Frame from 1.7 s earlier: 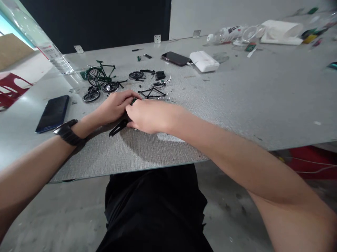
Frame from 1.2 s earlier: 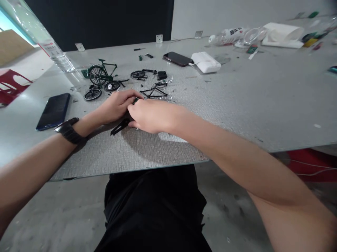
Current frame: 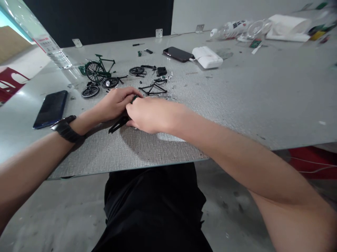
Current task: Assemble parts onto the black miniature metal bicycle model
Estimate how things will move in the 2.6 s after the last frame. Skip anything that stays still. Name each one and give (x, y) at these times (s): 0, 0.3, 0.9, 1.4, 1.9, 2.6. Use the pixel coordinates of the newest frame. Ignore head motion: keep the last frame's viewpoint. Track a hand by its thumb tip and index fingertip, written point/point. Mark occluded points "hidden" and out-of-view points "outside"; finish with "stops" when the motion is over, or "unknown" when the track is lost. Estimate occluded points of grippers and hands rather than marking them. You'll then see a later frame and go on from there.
left hand: (134, 96)/(144, 100) (134, 95)/(143, 99) (135, 95)/(144, 98) (134, 94)/(143, 98) (132, 90)/(139, 95) (131, 88)/(138, 88)
right hand: (131, 127)/(136, 119) (131, 125)/(137, 119) (128, 125)/(137, 120) (129, 122)/(136, 117) (128, 99)/(141, 101) (153, 89)/(153, 88)

